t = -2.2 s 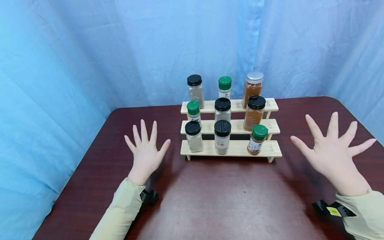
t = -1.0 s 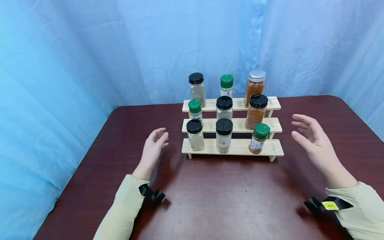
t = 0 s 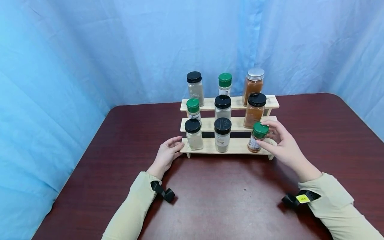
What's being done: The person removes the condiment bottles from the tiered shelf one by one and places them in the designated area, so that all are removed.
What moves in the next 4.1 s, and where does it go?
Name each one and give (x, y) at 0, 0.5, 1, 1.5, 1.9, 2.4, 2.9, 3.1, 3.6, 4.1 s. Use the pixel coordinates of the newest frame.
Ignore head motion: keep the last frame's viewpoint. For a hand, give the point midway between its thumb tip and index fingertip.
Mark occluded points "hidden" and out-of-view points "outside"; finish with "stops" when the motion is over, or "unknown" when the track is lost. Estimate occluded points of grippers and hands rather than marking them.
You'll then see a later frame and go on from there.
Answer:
small green-capped bottle of red spice: (257, 137) (258, 138) (260, 136) (280, 126) (293, 125) (296, 120) (290, 117) (288, 116) stops
right hand: (261, 132) (261, 132) (264, 129) (284, 120) (299, 119) (300, 113) (293, 112) (291, 111) stops

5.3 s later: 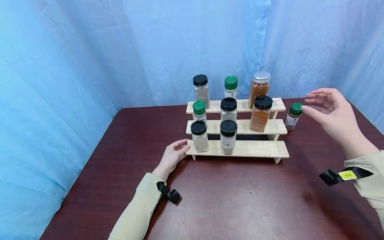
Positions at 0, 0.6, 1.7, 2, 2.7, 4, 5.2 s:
round black-capped shaker with white label: (228, 137) (228, 137) (228, 137) (228, 137) (228, 137) (229, 138) (260, 147)
right hand: (306, 101) (277, 119) (236, 133) (235, 134) (233, 135) (234, 134) (267, 143)

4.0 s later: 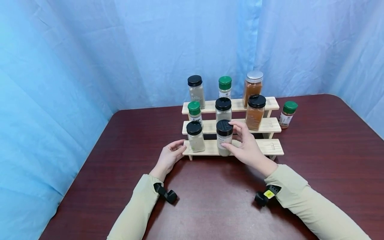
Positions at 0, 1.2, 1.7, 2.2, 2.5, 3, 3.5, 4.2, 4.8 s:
round black-capped shaker with white label: (224, 138) (255, 146) (283, 147) (298, 147) (303, 144) (311, 132) (310, 118) (309, 113) (309, 112)
right hand: (229, 133) (261, 142) (289, 142) (304, 142) (310, 136) (320, 122) (317, 111) (315, 105) (315, 105)

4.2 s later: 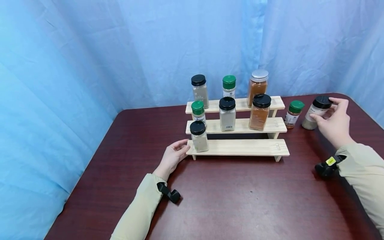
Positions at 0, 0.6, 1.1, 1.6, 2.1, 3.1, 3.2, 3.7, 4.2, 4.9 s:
right hand: (322, 104) (323, 104) (325, 104) (332, 95) (321, 95) (230, 116) (223, 120) (202, 133) stops

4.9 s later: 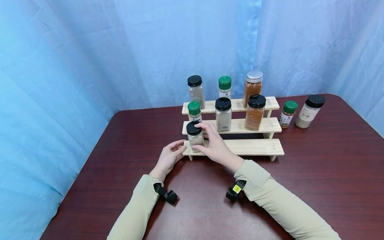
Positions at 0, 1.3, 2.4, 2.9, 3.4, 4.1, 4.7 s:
square black-lidded jar of beige powder: (196, 137) (196, 140) (227, 148) (256, 151) (281, 151) (313, 146) (337, 131)
right hand: (197, 135) (199, 138) (230, 146) (258, 150) (284, 149) (320, 142) (341, 121)

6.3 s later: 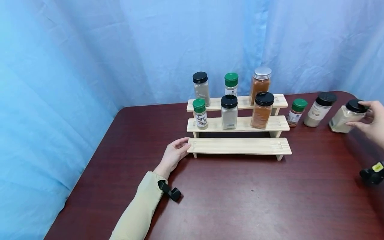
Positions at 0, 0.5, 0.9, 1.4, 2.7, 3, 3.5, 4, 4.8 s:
right hand: (356, 108) (353, 105) (353, 103) (354, 104) (294, 101) (277, 101) (266, 106) stops

